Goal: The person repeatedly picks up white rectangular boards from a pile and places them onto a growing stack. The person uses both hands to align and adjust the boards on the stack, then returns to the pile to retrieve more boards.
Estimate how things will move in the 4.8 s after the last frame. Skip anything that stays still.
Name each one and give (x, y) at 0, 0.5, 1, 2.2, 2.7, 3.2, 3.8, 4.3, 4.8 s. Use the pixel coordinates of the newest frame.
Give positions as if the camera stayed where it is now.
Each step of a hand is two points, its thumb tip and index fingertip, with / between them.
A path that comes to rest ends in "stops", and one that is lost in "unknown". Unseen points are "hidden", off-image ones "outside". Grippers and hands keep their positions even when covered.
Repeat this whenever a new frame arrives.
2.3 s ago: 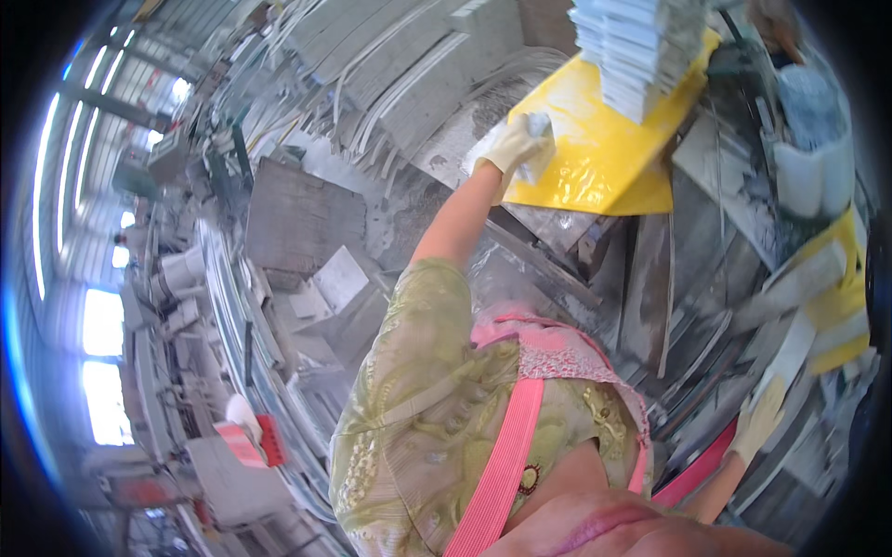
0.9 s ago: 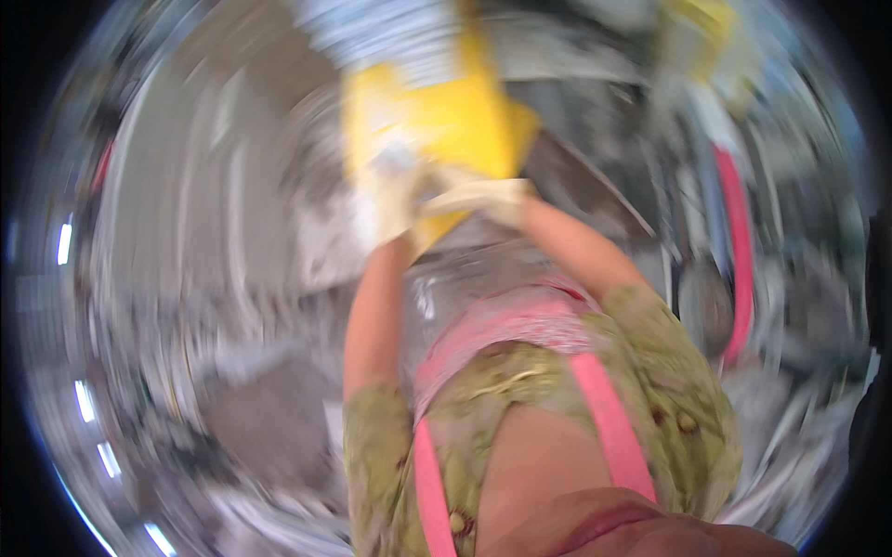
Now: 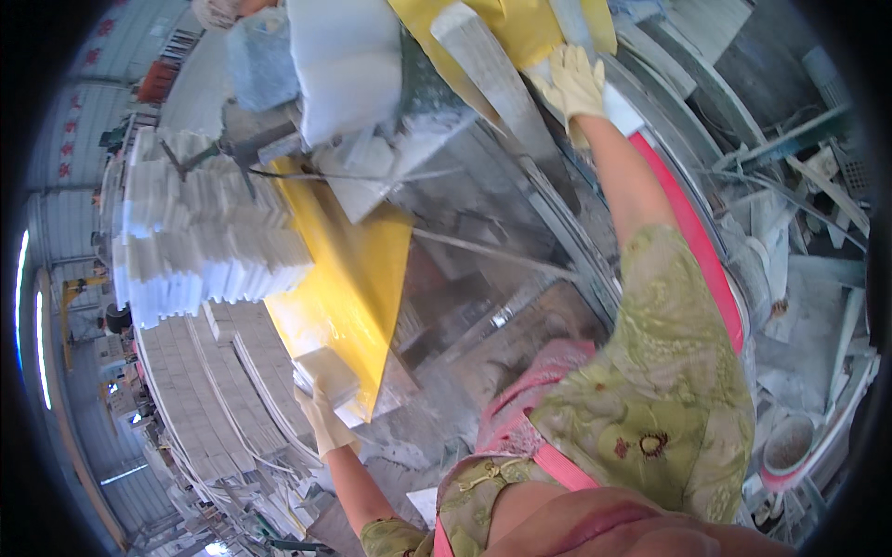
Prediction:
bundle of white stone tiles: (326, 375) (326, 368) (326, 373) (331, 354) (328, 364) (328, 355) (333, 371) (341, 367) (330, 368)
white stone tile: (610, 109) (664, 195) (673, 210) (606, 190) (330, 353) hidden hidden hidden hidden
left hand: (316, 374)/(299, 374) (317, 365)/(301, 361) (319, 367)/(310, 360) (334, 346)/(325, 348) (328, 355)/(318, 357) (348, 364)/(307, 353) (323, 398)/(315, 392) (329, 387)/(325, 385) (351, 380)/(317, 370)
right hand: (535, 75)/(556, 43) (636, 187)/(653, 151) (695, 262)/(687, 219) (602, 184)/(605, 168) (328, 381)/(328, 357) (348, 399)/(354, 361) (304, 313)/(315, 312) (318, 346)/(317, 342) (317, 361)/(312, 352)

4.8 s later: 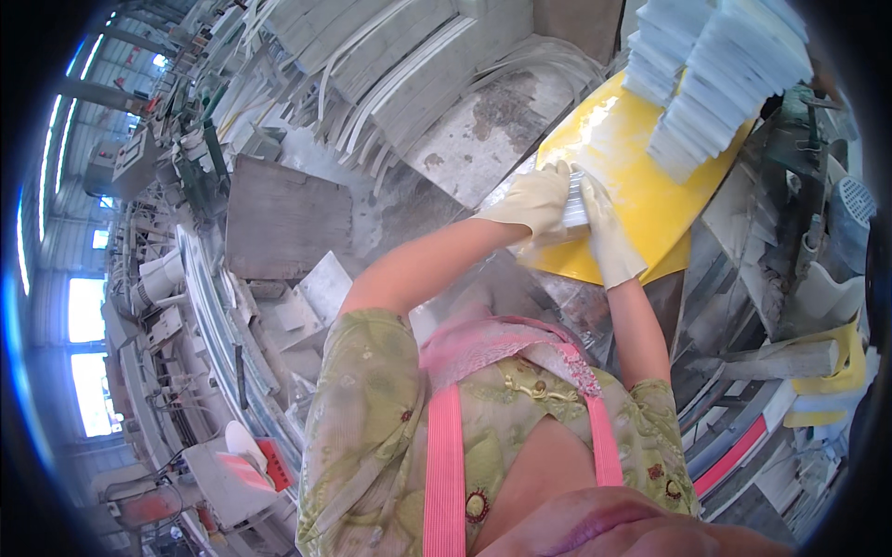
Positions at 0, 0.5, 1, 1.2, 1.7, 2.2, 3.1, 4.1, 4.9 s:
bundle of white stone tiles: (570, 201) (488, 137) (352, 75) (361, 50) (460, 18) (461, 16) (455, 9) stops
left hand: (561, 229)/(552, 176) (487, 181)/(498, 135) (348, 92)/(344, 73) (358, 68)/(357, 47) (449, 27)/(468, 13) (452, 23)/(471, 11) outside stops
right hand: (584, 189)/(577, 171) (512, 127)/(516, 114) (510, 120)/(514, 126) (517, 105)/(519, 112) (529, 52)/(531, 60) (556, 64)/(557, 76) (479, 4)/(486, 16) outside/(512, 8) outside/(509, 10)

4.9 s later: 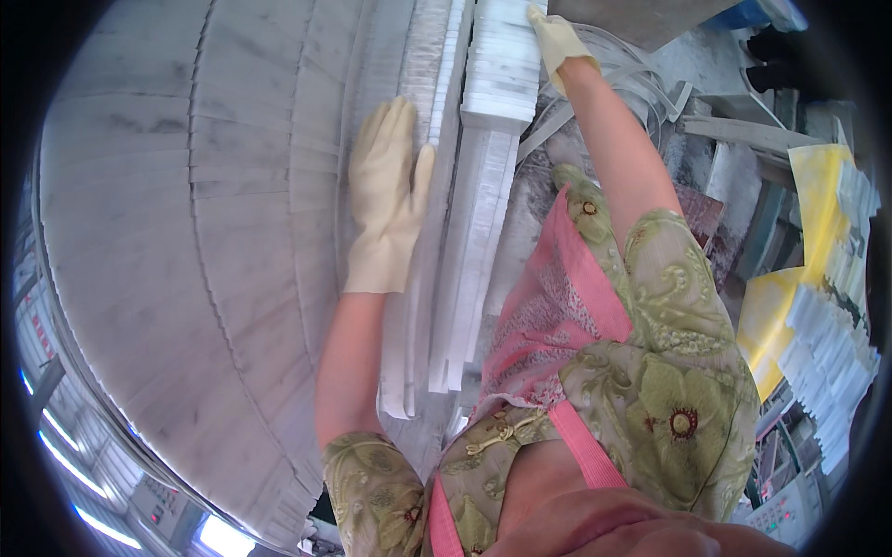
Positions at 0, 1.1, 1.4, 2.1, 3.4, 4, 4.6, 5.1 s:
left hand: (425, 141)/(410, 106) (431, 136)/(413, 101) (432, 136)/(415, 101) (431, 134)/(414, 97) (427, 161)/(410, 121) (435, 188)/(418, 147) stops
right hand: (536, 8)/(533, 20) (537, 45)/(542, 42) (531, 51)/(532, 54) (503, 101)/(518, 52) outside outside unknown

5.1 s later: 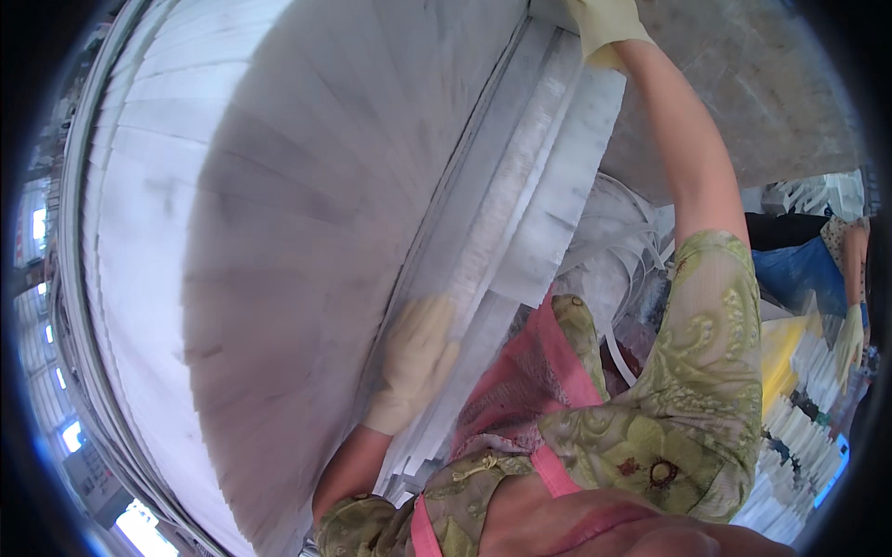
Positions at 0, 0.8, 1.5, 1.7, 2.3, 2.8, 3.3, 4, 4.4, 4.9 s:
left hand: (454, 344)/(449, 307) (556, 90)/(531, 50) (534, 107)/(519, 74) (528, 108)/(516, 80) (529, 102)/(522, 85) (522, 111)/(510, 78) (474, 464)/(476, 452) outside outside outside
right hand: outside outside outside outside outside (605, 403)/(603, 399) (575, 435)/(572, 437) (525, 520)/(530, 515) (576, 531)/(572, 525) (629, 546)/(632, 543)

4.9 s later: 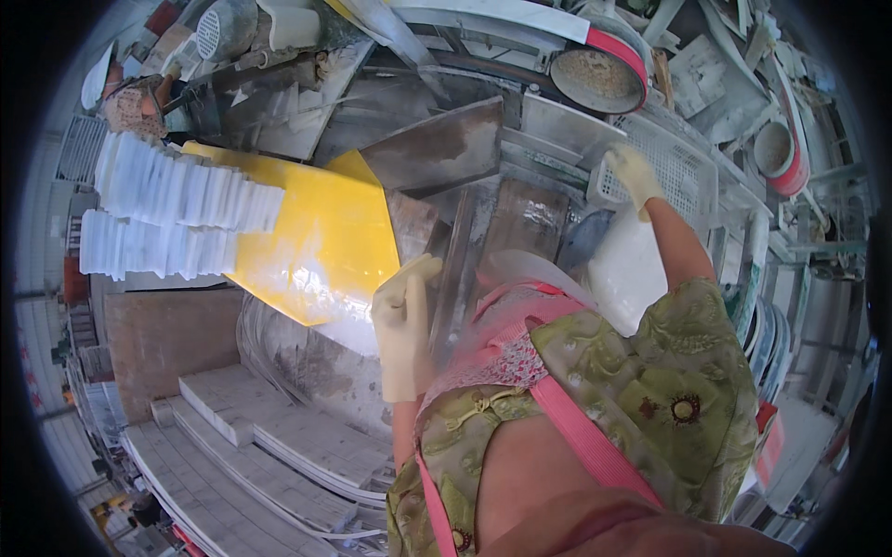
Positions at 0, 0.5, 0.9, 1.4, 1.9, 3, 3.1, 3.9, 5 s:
white stone tile: (557, 24) (553, 20) (542, 21) (544, 24) (396, 135) (335, 298) (334, 300) (336, 286) (327, 265)
white stone tile: hidden hidden hidden hidden hidden (504, 23) (502, 24) (478, 19) hidden
left hand: (414, 276)/(433, 272) (433, 141)/(441, 144) (460, 98)/(472, 109) (443, 139)/(454, 147) (399, 206)/(390, 215) (312, 282)/(304, 294) (312, 284)/(304, 297) (328, 280)/(319, 297) (336, 251)/(320, 282)
right hand: (606, 152)/(608, 142) (570, 45)/(559, 21) (566, 38)/(548, 15) (542, 31)/(526, 10) (410, 121)/(403, 120) (529, 39)/(508, 15) (514, 37)/(493, 14) (479, 23)/(455, 8) (373, 169)/(360, 169)

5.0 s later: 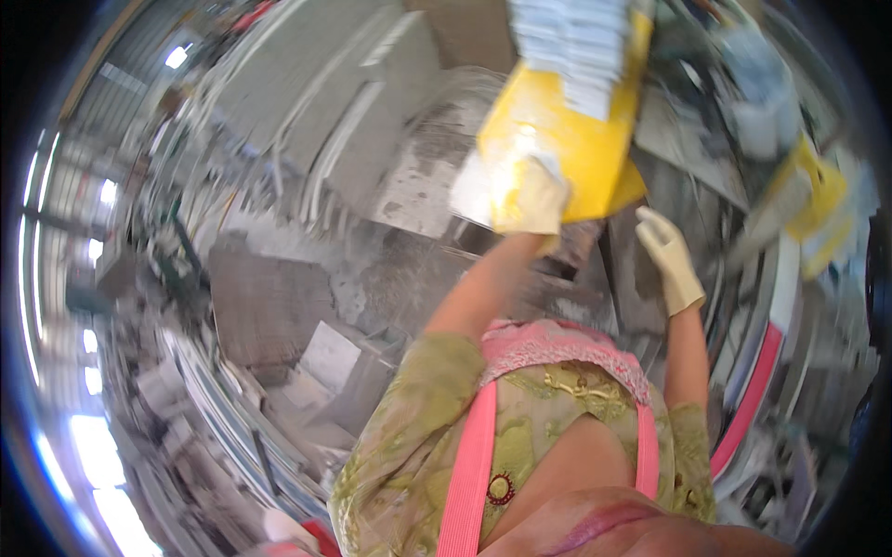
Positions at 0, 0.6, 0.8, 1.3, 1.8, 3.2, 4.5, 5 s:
white stone tile: (546, 175) (526, 187) (499, 181) (526, 179) (532, 175) (529, 170) (546, 161) (517, 167)
white stone tile: hidden (776, 294) (778, 290) (782, 282) (779, 316) (789, 278) hidden hidden
left hand: (560, 185)/(530, 166) (538, 175)/(522, 158) (523, 179)/(497, 165) (541, 181)/(510, 164) (545, 174)/(518, 160) (546, 165)/(516, 154) (565, 168)/(532, 152) (528, 160)/(495, 133)
right hand: (635, 224)/(635, 210) (781, 289)/(792, 292) (778, 253)/(786, 241) (772, 284)/(786, 273) (767, 348)/(781, 320) (778, 309)/(791, 288) (669, 227)/(675, 209) (783, 272)/(793, 278)

